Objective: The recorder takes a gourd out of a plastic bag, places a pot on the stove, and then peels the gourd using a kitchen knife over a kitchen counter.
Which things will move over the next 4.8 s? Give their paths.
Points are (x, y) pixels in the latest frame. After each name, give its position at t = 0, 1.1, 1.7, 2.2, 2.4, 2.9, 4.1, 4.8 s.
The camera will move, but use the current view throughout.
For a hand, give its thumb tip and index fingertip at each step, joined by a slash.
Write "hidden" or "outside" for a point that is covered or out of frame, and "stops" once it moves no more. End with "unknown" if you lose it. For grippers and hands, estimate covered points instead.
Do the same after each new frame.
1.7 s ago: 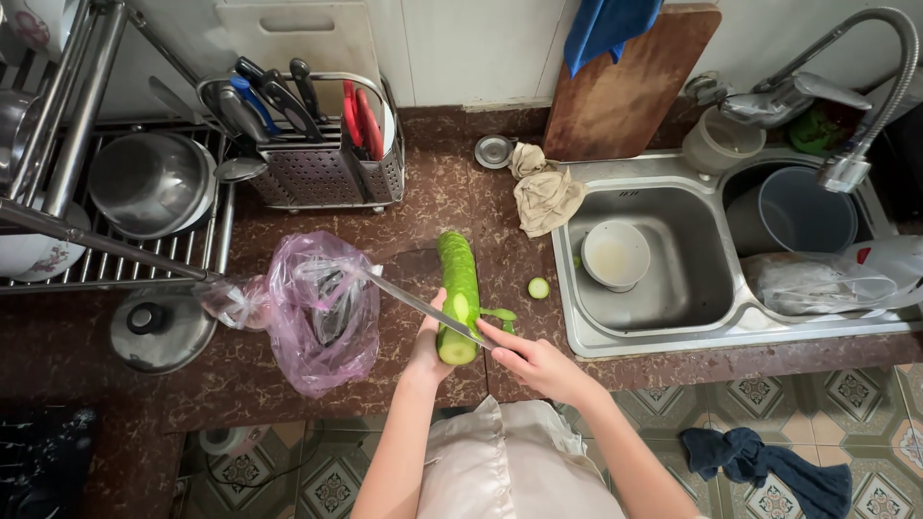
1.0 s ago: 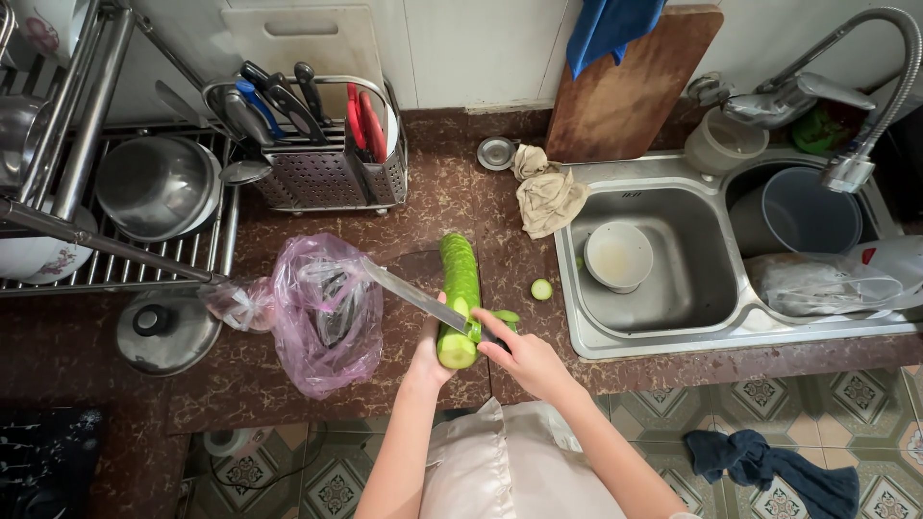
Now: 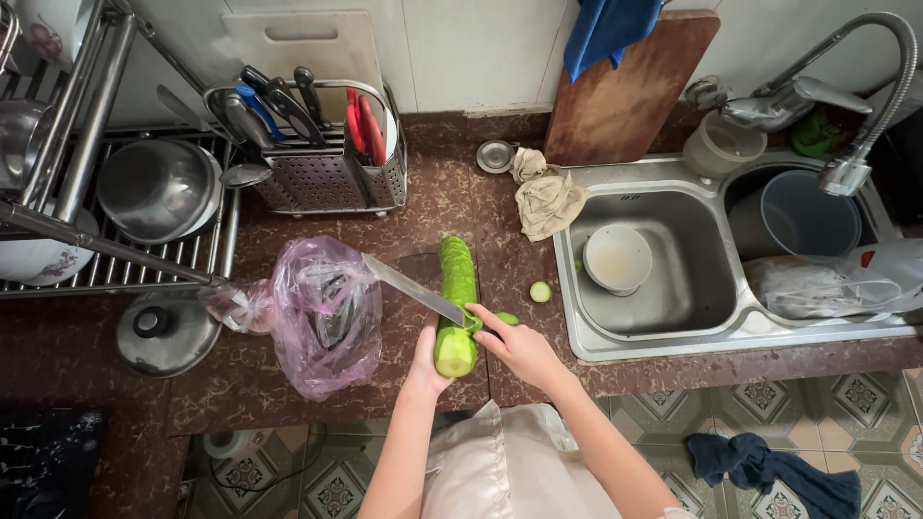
green gourd: (457, 314) (453, 332) (449, 310) (452, 307) (442, 308) stops
kitchen knife with black handle: (434, 301) (510, 291) (491, 317) (477, 321) (475, 321) (470, 314) stops
left hand: (435, 308)/(459, 311) (455, 337)/(459, 335) (431, 355)/(430, 299) (429, 349)/(429, 296) (450, 335)/(430, 287) stops
right hand: (477, 338)/(469, 303) (528, 297)/(529, 339) (503, 363)/(507, 345) (497, 378)/(488, 340) (494, 379)/(487, 339) (489, 369)/(481, 333) (482, 371)/(475, 334) (482, 372)/(478, 336)

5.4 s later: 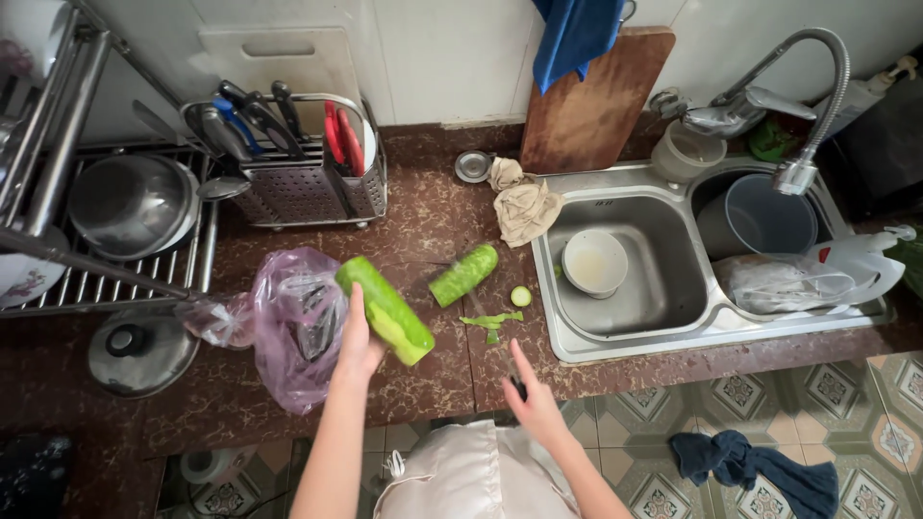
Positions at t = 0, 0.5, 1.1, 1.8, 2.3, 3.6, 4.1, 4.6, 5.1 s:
green gourd: (387, 310) (443, 277) (442, 277) (435, 284) (435, 284) (442, 292) stops
kitchen knife with black handle: (490, 339) (433, 351) (413, 335) (416, 318) (410, 308) (413, 293) (408, 288) (415, 269) (422, 253)
left hand: (360, 286)/(377, 281) (420, 256)/(435, 250) (415, 255)/(432, 256) (410, 259)/(421, 252) (409, 260)/(423, 255) (418, 263)/(447, 269) (416, 269)/(446, 270) (423, 261)/(442, 257) (426, 267)/(443, 264)
right hand: (504, 387)/(517, 340) (498, 386)/(504, 312) (475, 379)/(470, 324) (472, 370)/(465, 319) (467, 361)/(465, 310) (468, 361)/(471, 296) (463, 355)/(465, 294) (463, 330)/(467, 279) (468, 313)/(471, 269)

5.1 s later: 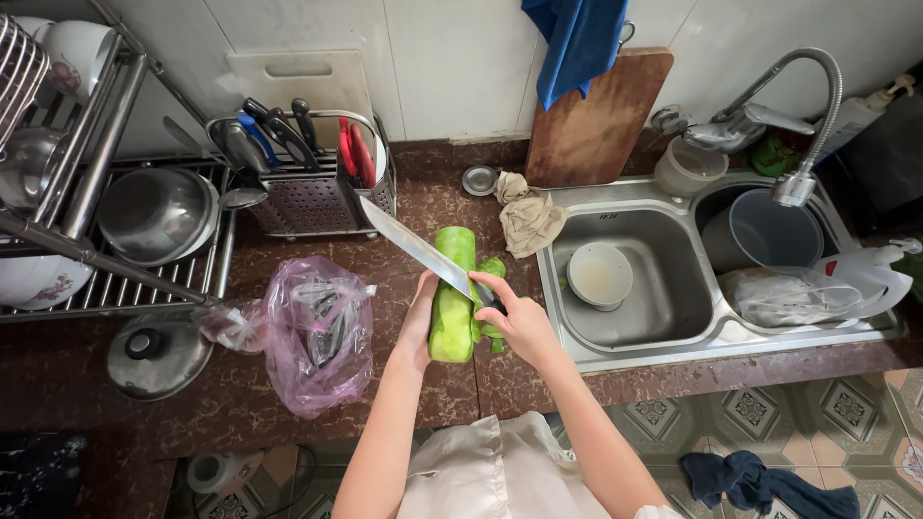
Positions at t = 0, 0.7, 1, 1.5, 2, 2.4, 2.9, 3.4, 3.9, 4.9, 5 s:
green gourd: (453, 296) (429, 291) (448, 299) (448, 301) (447, 301) (450, 305) (454, 313) (438, 311) (449, 315) (463, 323) (468, 321)
kitchen knife with black handle: (430, 257) (429, 277) (413, 291) (420, 275) (420, 270) (419, 258) (432, 249) (457, 250) (428, 273) (442, 259) (446, 256)
left hand: (434, 270)/(449, 269) (399, 271)/(436, 276) (418, 275)/(449, 278) (424, 281)/(442, 277) (425, 279)/(440, 273) (428, 276)/(446, 269) (431, 282)/(453, 277) (414, 280)/(438, 279) (428, 286)/(443, 274) (442, 286)/(459, 274) (447, 285)/(465, 273)
right hand: (473, 314)/(477, 272) (486, 313)/(492, 264) (465, 333)/(464, 281) (471, 320)/(468, 275) (471, 319)/(468, 275) (466, 309)/(469, 269) (484, 300)/(482, 261) (502, 314)/(498, 262) (475, 317)/(473, 270) (492, 311)/(493, 261) (496, 308)/(497, 257)

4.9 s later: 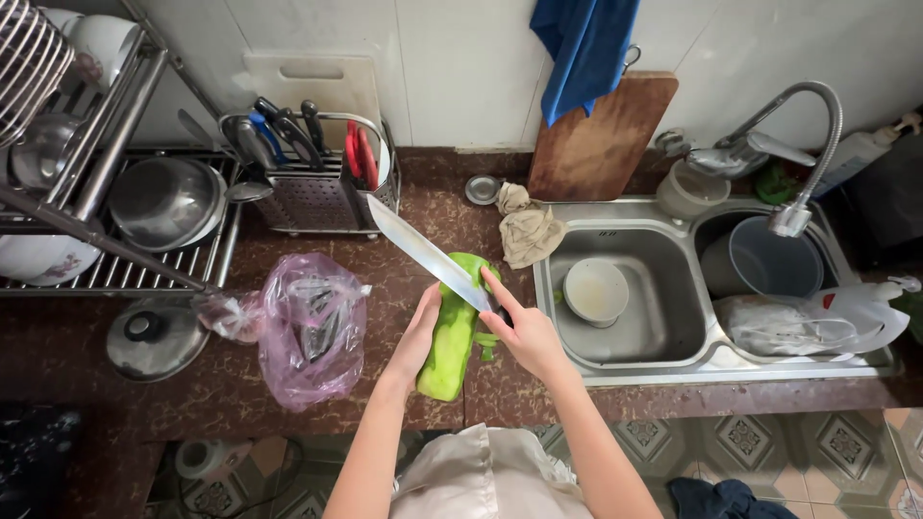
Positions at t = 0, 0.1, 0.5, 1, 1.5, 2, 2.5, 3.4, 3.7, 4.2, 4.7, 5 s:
green gourd: (453, 327) (457, 326) (474, 335) (444, 337) (424, 301) (430, 292) (437, 287) (441, 291) (442, 291) (444, 293) (445, 301) (446, 301)
kitchen knife with black handle: (437, 262) (441, 260) (454, 249) (478, 236) (418, 328) (409, 339) (417, 332) (424, 312) (422, 316) (420, 305) (415, 293) (417, 292)
left hand: (434, 290)/(453, 278) (439, 289)/(458, 278) (457, 300)/(474, 289) (421, 310)/(455, 311) (394, 279)/(434, 281) (398, 269)/(438, 274) (407, 264)/(439, 263) (413, 266)/(447, 266) (415, 265)/(448, 265) (417, 269)/(451, 271) stops
right hand: (483, 317)/(487, 267) (486, 314)/(491, 264) (497, 307)/(506, 262) (513, 295)/(513, 259) (481, 350)/(479, 299) (469, 375)/(463, 320) (479, 371)/(470, 319) (484, 357)/(470, 312) (484, 360)/(471, 311) (477, 354)/(471, 308) (474, 344)/(469, 302) (476, 344)/(468, 297)

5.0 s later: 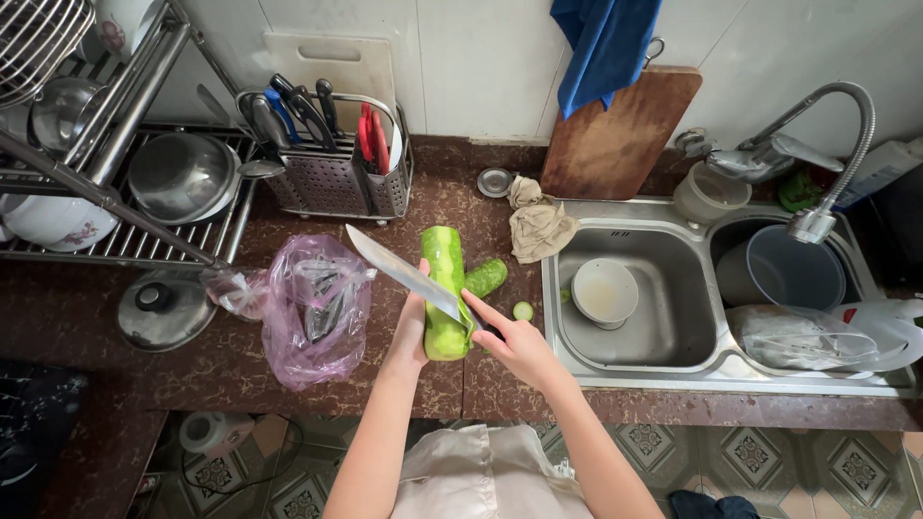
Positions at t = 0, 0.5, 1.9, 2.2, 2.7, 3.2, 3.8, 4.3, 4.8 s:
green gourd: (444, 293) (446, 297) (398, 291) (422, 289) (443, 299) (443, 300) (446, 307) stops
kitchen knife with black handle: (415, 281) (417, 273) (474, 249) (417, 294) (413, 284) (410, 284) (423, 269) (427, 253) (424, 259)
left hand: (419, 265)/(452, 266) (423, 272)/(451, 275) (371, 267)/(402, 269) (396, 262)/(431, 266) (422, 274)/(447, 275) (420, 276)/(444, 272) (424, 279)/(455, 281) (428, 282)/(450, 279) (430, 283)/(447, 270)
right hand: (471, 337)/(466, 289) (469, 326)/(468, 286) (528, 297)/(497, 282) (473, 328)/(474, 278) (461, 335)/(464, 281) (467, 336)/(468, 282) (470, 324)/(472, 279) (470, 315)/(477, 266) (472, 318)/(477, 266)

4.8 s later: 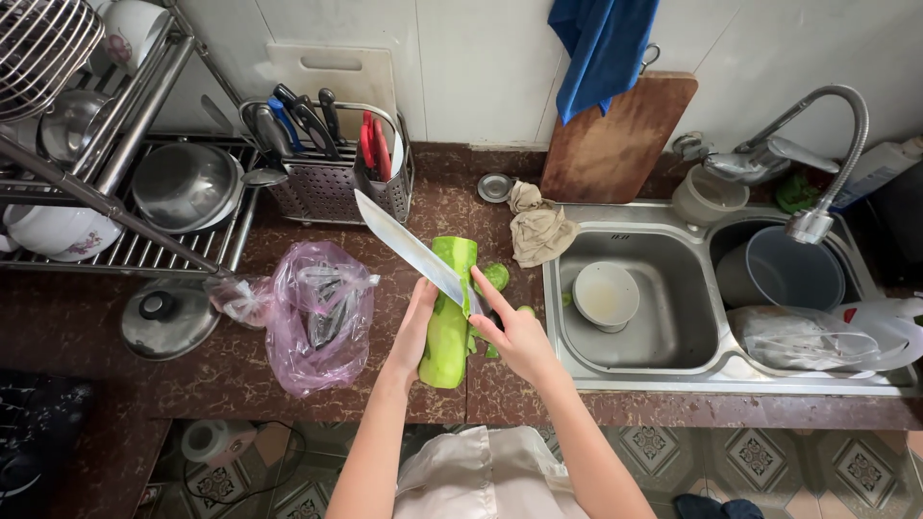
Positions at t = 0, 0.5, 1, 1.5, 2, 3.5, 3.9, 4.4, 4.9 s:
green gourd: (448, 313) (448, 317) (445, 320) (437, 325) (400, 294) (419, 282) (418, 277) (425, 285) (428, 286)
kitchen knife with black handle: (424, 259) (426, 249) (428, 239) (449, 216) (426, 275) (402, 304) (396, 307) (401, 300) (400, 295)
left hand: (429, 283)/(447, 271) (427, 287)/(448, 279) (430, 290)/(450, 283) (419, 297)/(447, 297) (367, 277)/(406, 273) (384, 261)/(427, 270) (383, 258)/(427, 263) (390, 265)/(431, 267) (397, 264)/(437, 267)
right hand: (472, 318)/(476, 266) (471, 311)/(475, 266) (471, 301)/(482, 251) (489, 280)/(491, 244) (480, 315)/(491, 266) (454, 352)/(447, 306) (454, 356)/(447, 309) (453, 351)/(447, 303) (455, 347)/(452, 297)

